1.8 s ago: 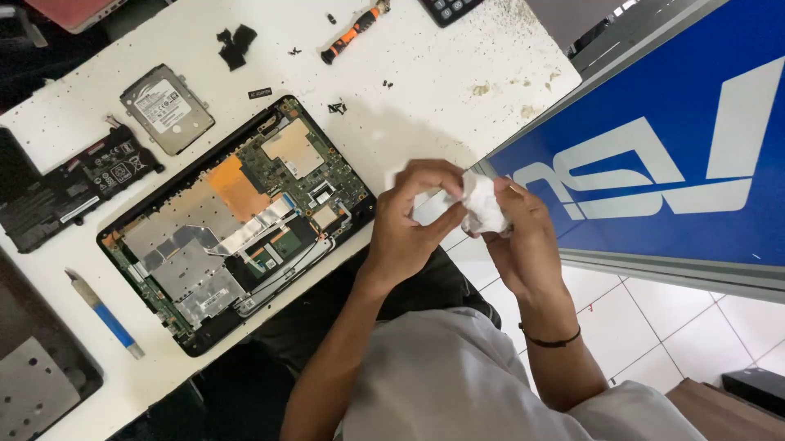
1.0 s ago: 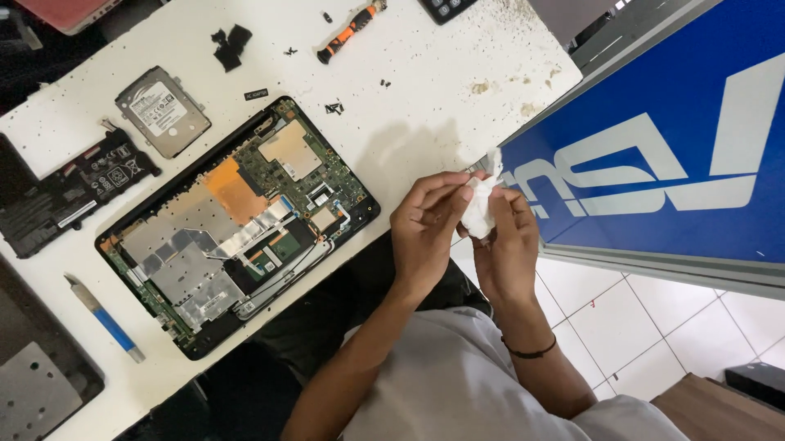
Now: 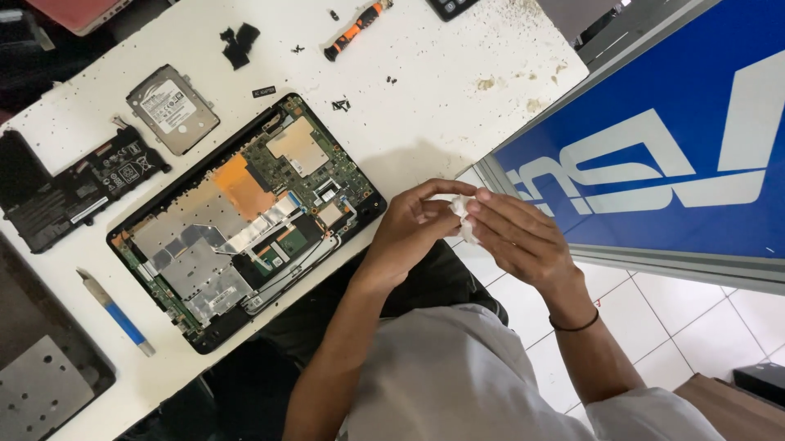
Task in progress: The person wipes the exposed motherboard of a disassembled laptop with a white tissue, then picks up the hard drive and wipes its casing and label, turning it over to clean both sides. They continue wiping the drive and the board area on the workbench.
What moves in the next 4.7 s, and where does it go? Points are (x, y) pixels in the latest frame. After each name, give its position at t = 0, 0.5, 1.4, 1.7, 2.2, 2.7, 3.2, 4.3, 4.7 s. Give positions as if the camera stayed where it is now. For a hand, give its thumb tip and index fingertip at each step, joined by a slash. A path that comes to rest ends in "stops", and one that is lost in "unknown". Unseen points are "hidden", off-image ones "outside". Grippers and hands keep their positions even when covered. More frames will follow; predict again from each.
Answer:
crumpled white tissue: (465, 214) (462, 208) (420, 232) (339, 268) (217, 237) (204, 238) hidden (232, 298) (231, 298)
left hand: (464, 219)/(472, 192) (448, 196)/(442, 201) (405, 259)/(379, 216) (325, 287)/(307, 273) (136, 328)/(126, 334) (128, 335)/(122, 341) (129, 329)/(118, 331) (262, 345)/(143, 318) (257, 344)/(142, 313)
right hand: (464, 229)/(462, 227) (465, 224)/(466, 205) (423, 240)/(431, 230) (360, 267)/(353, 261) (239, 243)/(237, 246) (230, 249)/(229, 247) (200, 245)/(189, 257) (252, 282)/(245, 290) (265, 284)/(256, 293)

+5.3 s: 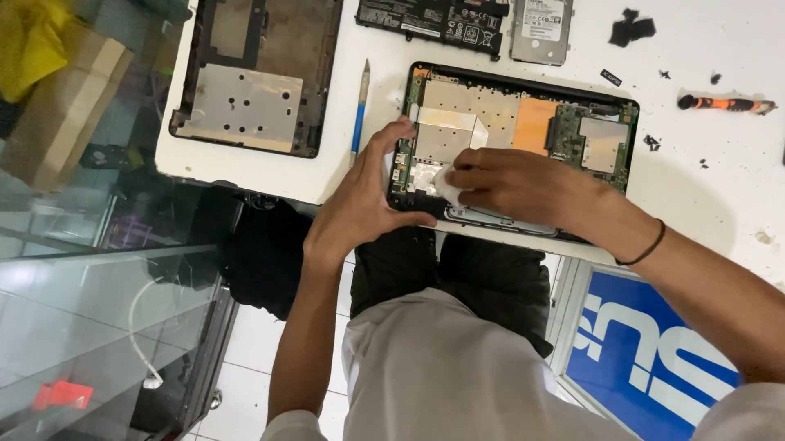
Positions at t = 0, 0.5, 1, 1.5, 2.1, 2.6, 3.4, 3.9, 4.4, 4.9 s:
crumpled white tissue: (448, 184) (463, 186) (469, 185) (445, 182) (446, 146) (447, 114) (424, 145) (454, 107) (470, 84) (500, 131)
right hand: (479, 193)/(465, 198) (489, 189)/(479, 194) (486, 189)/(486, 197) (460, 188)/(457, 198) (446, 151)/(444, 153) (454, 128)/(447, 126) (436, 151)/(433, 156) (463, 123)/(448, 126) (488, 91)/(478, 91) (518, 138)/(512, 141)

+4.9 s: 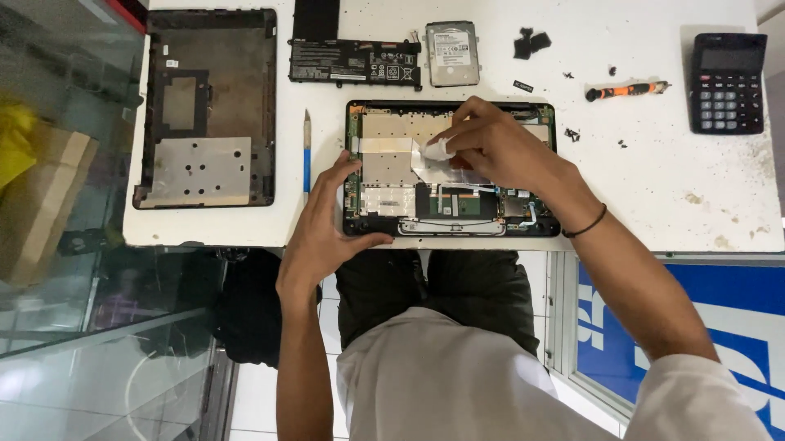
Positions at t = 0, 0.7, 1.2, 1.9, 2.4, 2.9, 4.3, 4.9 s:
crumpled white tissue: (435, 152) (542, 86) (464, 149) (574, 19) (560, 18) (559, 18) (381, 36) (417, 12)
silver laptop hard drive: (453, 54) (453, 54) (453, 54) (453, 54) (462, 54) outside (406, 13) (407, 31)
left hand: (393, 247)/(359, 168) (425, 207)/(411, 166) (452, 194)/(434, 140) (451, 74)/(452, 28) (444, 70)/outside outside outside outside
right hand: (452, 155)/(447, 159) (538, 105)/(543, 86) (460, 172)/(463, 167) outside/(590, 2) (552, 9)/(559, 5) (552, 10)/outside (421, 21)/(405, 7) (413, 42)/(399, 23)

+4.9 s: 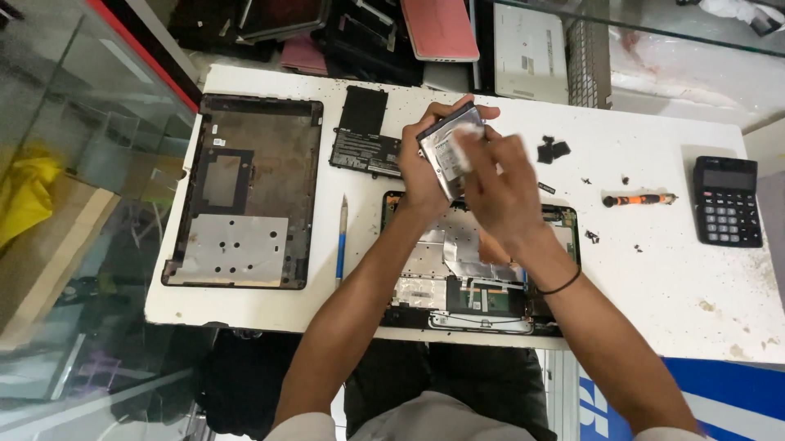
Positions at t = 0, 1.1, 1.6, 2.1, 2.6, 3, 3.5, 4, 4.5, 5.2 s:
crumpled white tissue: (466, 137) (476, 151) (480, 152) (441, 172) (484, 207) (487, 172) (529, 148) (482, 180) (482, 153) (477, 155)
silver laptop hard drive: (454, 149) (449, 147) (444, 145) (450, 145) (433, 127) (455, 110) (468, 124) (477, 150) (491, 153) (478, 151)
left hand: (426, 118)/(457, 106) (406, 107)/(459, 83) (406, 113)/(447, 82) (406, 107)/(477, 94) (372, 94)/(444, 84) (459, 106)/(441, 92) (469, 105)/(452, 81) (484, 122)/(492, 114) (460, 110)/(506, 107) (450, 112)/(491, 102)
right hand: (459, 160)/(450, 145) (484, 162)/(469, 146) (489, 166)/(474, 153) (448, 178)/(430, 169) (475, 203)/(469, 196) (484, 161)/(491, 150) (519, 139)/(524, 126) (474, 184)/(475, 178) (482, 167)/(479, 150) (473, 183)/(471, 164)

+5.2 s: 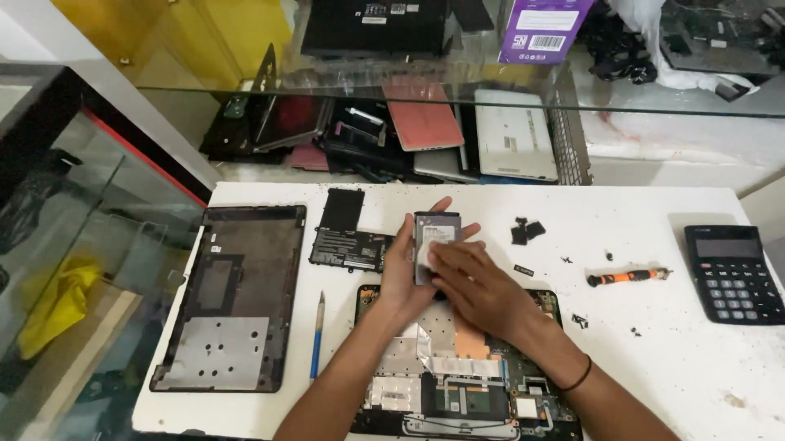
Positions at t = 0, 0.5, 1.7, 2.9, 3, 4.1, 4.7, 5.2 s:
crumpled white tissue: (432, 254) (435, 247) (463, 242) (452, 239) (434, 256) (440, 251) (442, 246) (437, 250)
left hand: (406, 215)/(447, 201) (405, 212)/(450, 198) (413, 218)/(468, 211) (412, 218)/(471, 221) (406, 221)/(464, 221) (403, 215)/(463, 219) (401, 222)/(448, 222) (401, 213)/(422, 218)
right hand: (432, 280)/(427, 263) (430, 295)/(424, 260) (453, 274)/(445, 252) (453, 276)/(446, 250) (436, 303)/(428, 271) (440, 294)/(433, 261) (436, 294)/(433, 254) (446, 278)/(434, 254)

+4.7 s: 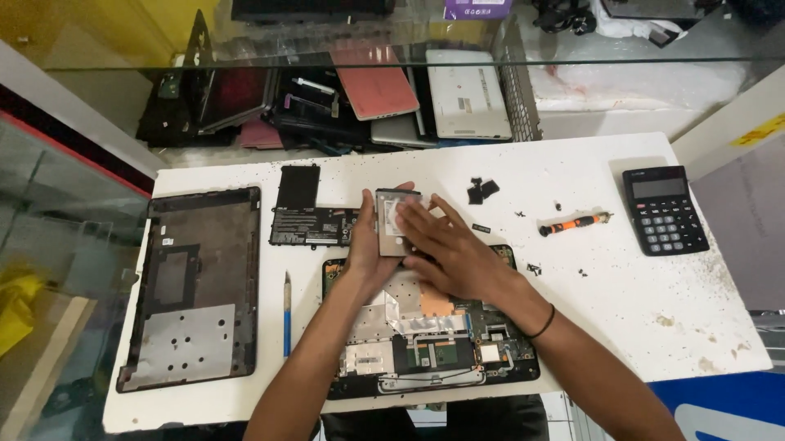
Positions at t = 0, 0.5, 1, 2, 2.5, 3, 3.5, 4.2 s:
crumpled white tissue: (400, 213) (395, 218) (418, 204) (395, 237) (432, 202) (421, 229) (438, 212) (433, 210)
silver laptop hard drive: (397, 223) (390, 213) (417, 229) (405, 218) (418, 222) (392, 210) (419, 229) (415, 225)
left hand: (359, 194)/(406, 189) (356, 185)/(380, 188) (396, 201)/(422, 202) (351, 191)/(399, 196) (396, 206)/(412, 203) (366, 193)/(388, 190) (400, 205)/(435, 214) (382, 197)/(427, 209)
right hand: (399, 261)/(392, 222) (407, 245)/(392, 222) (424, 224)/(411, 199) (398, 273)/(385, 249) (432, 218)/(426, 207) (419, 237)/(408, 227) (430, 221)/(425, 208) (442, 215)/(429, 205)

